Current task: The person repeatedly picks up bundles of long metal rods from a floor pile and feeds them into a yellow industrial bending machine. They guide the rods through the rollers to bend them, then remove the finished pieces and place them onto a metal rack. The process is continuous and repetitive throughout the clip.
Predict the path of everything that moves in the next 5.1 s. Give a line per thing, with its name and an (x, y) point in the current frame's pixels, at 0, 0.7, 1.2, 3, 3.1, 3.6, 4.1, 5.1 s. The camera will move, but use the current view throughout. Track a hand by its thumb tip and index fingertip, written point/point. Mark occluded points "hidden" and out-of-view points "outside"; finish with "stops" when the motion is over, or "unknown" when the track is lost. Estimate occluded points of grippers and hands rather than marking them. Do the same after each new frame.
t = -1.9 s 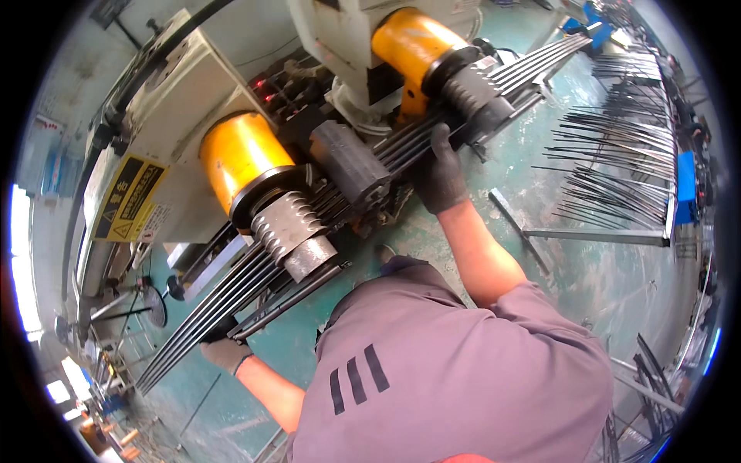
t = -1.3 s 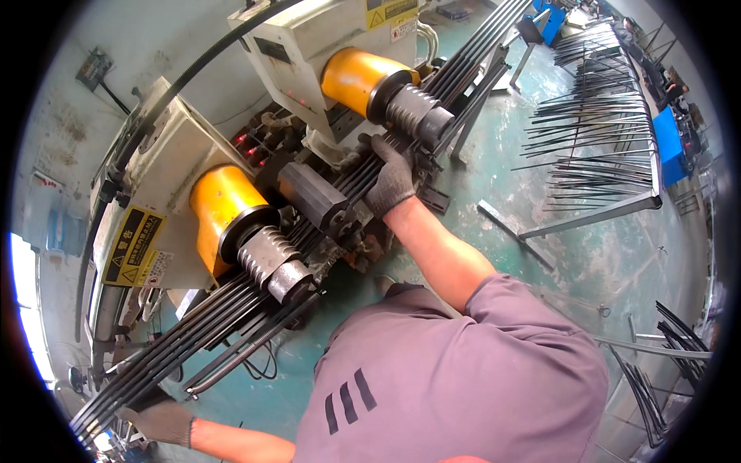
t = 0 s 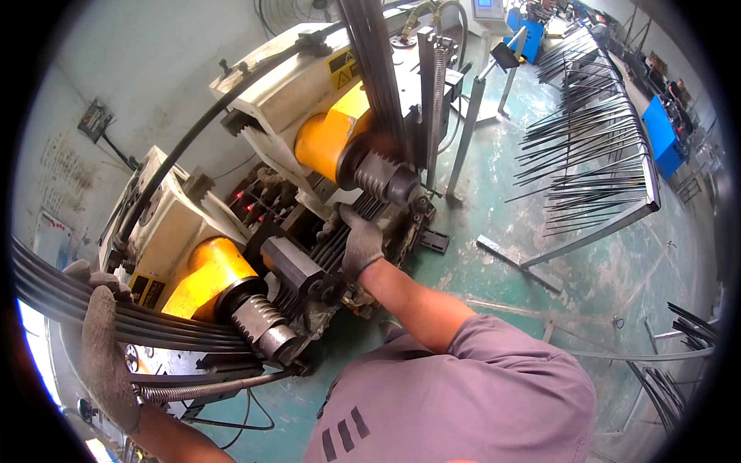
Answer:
bundle of long dark metal rods: (322, 257) (312, 262) (310, 257) (448, 302) (515, 304) (644, 252) (638, 147) hidden
left hand: (100, 288)/(83, 261) (87, 286)/(74, 267) (77, 300)/(78, 285) unknown
right hand: (343, 204)/(340, 211) (345, 207)/(337, 209) (346, 210)/(339, 212) (464, 240)/(456, 244) (503, 236)/(492, 242) (649, 213)/(646, 221) (644, 163)/(644, 166) outside

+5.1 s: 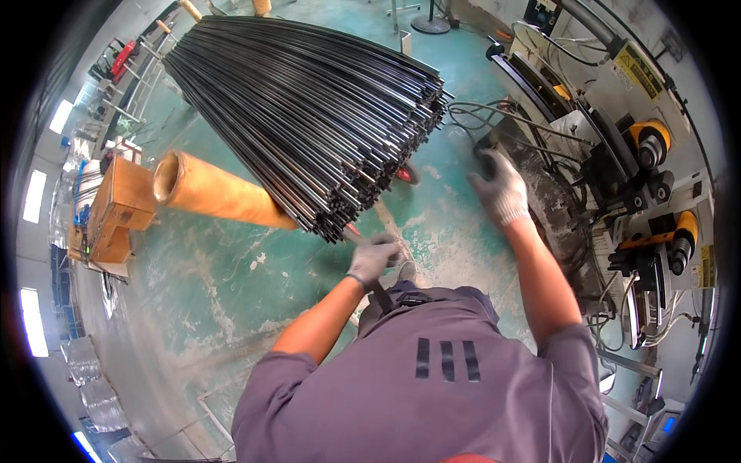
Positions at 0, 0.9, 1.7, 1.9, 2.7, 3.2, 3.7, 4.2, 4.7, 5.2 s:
bundle of long dark metal rods: hidden (302, 59) (379, 113) (404, 157) (575, 203) (618, 189) (631, 193) (628, 204) (626, 203) (626, 211)
left hand: (395, 247)/(396, 243) (326, 272)/(329, 267) (431, 160)/(443, 167) (435, 155)/(445, 159) (565, 135)/(564, 137) (526, 36)/(528, 39) (562, 74)/(568, 85) (536, 56)/(543, 66) (548, 66)/(555, 73) (555, 73)/(561, 82)
right hand: (473, 175)/(485, 156) (394, 94)/(401, 89) (529, 287)/(537, 283) (554, 342)/(561, 340) (607, 283)/(608, 274) (645, 285)/(638, 284) (649, 236)/(646, 239) (651, 251)/(647, 251) (651, 248)/(647, 247) (625, 243)/(624, 244)

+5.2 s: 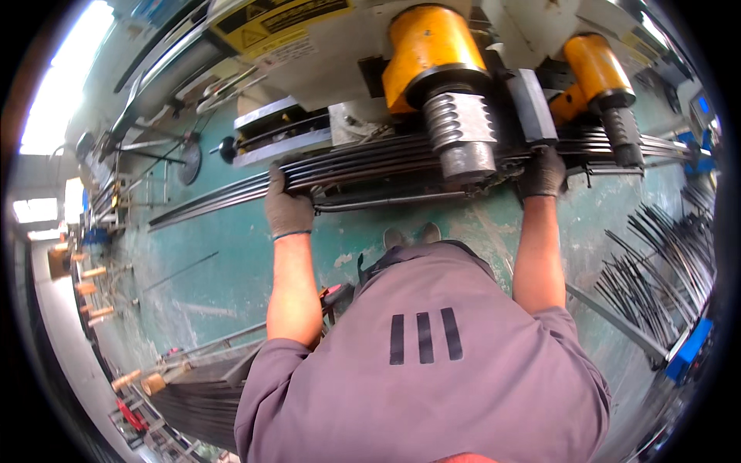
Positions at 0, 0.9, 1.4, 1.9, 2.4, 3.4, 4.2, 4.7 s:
bundle of long dark metal rods: (507, 155) (489, 148) (516, 139) (520, 140) (520, 140) (504, 139) (569, 156) (551, 142)
left hand: (270, 168)/(285, 157) (164, 226)/(167, 212) (157, 220)/(166, 209) (190, 247)/(202, 235) (340, 222)/(340, 217) (216, 198)/(243, 177) (85, 78)/(118, 56) unknown
right hand: (534, 147)/(533, 143) (558, 200)/(550, 195) (546, 253)/(529, 250) (515, 220)/(508, 227) (503, 203)/(502, 211) (573, 109)/(562, 104) (555, 106)/(549, 101) (556, 106)/(547, 99)

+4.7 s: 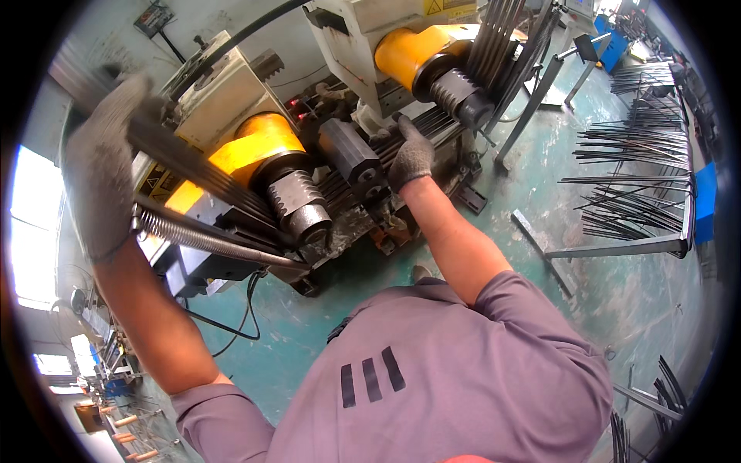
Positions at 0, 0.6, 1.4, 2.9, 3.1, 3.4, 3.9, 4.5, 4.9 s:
bundle of long dark metal rods: (370, 162) (373, 162) (377, 157) (394, 143) (399, 144) (452, 150) (623, 269) (673, 220) hidden
left hand: (132, 87)/(129, 82) (138, 81)/(134, 73) (136, 84)/(127, 76) (121, 150)/(121, 121) (119, 152)/(122, 132) (94, 204)/(89, 178) (351, 308)/(359, 289) (552, 284)/(547, 279) (538, 298)/(531, 291)
right hand: (402, 118)/(395, 117) (404, 118)/(397, 117) (402, 118)/(395, 117) (395, 142)/(392, 140) (393, 143)/(392, 140) (411, 149)/(405, 151) (619, 240)/(613, 244) (663, 222)/(665, 224) (634, 199)/(638, 195)

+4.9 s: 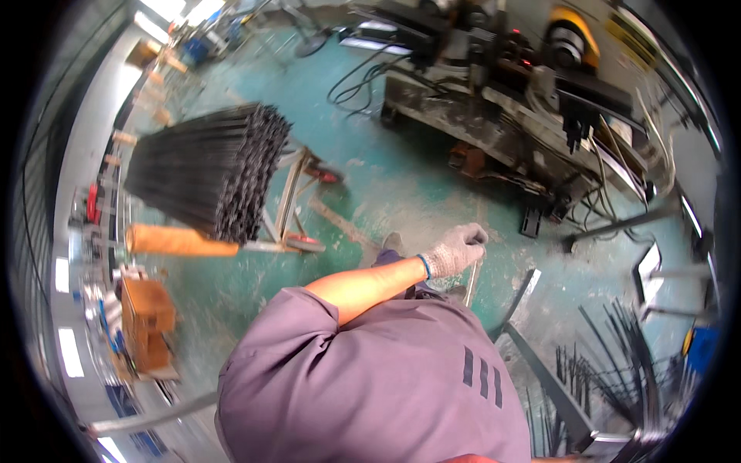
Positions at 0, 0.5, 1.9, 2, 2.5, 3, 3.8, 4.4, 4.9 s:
bundle of long dark metal rods: hidden hidden (189, 136) (188, 137) (191, 137) (182, 145) (209, 154) (302, 172) (383, 97)
left hand: (479, 250)/(482, 241) (279, 172)/(280, 168) (223, 195)/(222, 192) (223, 194)/(221, 192) (224, 192)/(222, 190) (224, 192)/(222, 190) (260, 164)/(268, 160) (298, 146)/(301, 151) (331, 52)/(337, 51)
right hand: (597, 391)/(602, 396) (434, 201)/(443, 193) (252, 135)/(258, 134) (247, 136)/(256, 133) (257, 135)/(261, 133) (231, 150)/(242, 151) (321, 170)/(334, 168) (498, 230)/(502, 228) (504, 157)/(498, 150)

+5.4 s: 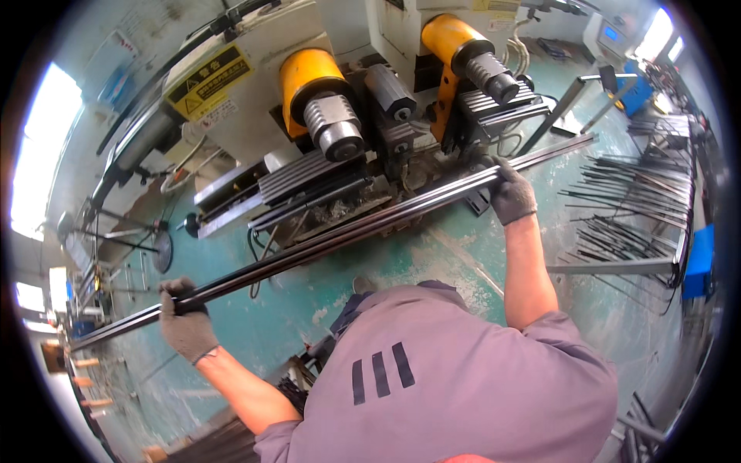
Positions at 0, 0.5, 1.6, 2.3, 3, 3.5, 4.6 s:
bundle of long dark metal rods: (370, 223) (393, 168) (407, 165) (453, 149) (358, 147) (368, 138) (458, 158)
left hand: (165, 295)/(165, 284) (186, 244)/(196, 234) (214, 217)/(226, 207) (206, 228)/(222, 215) (137, 296)/(141, 286) (132, 296)/(138, 285) (241, 262)/(252, 255)
right hand: (503, 160)/(492, 156) (462, 119)/(461, 119) (430, 122)/(428, 123) (474, 114)/(459, 115) (490, 234)/(479, 236) (464, 222)/(462, 232) (438, 206)/(441, 213)

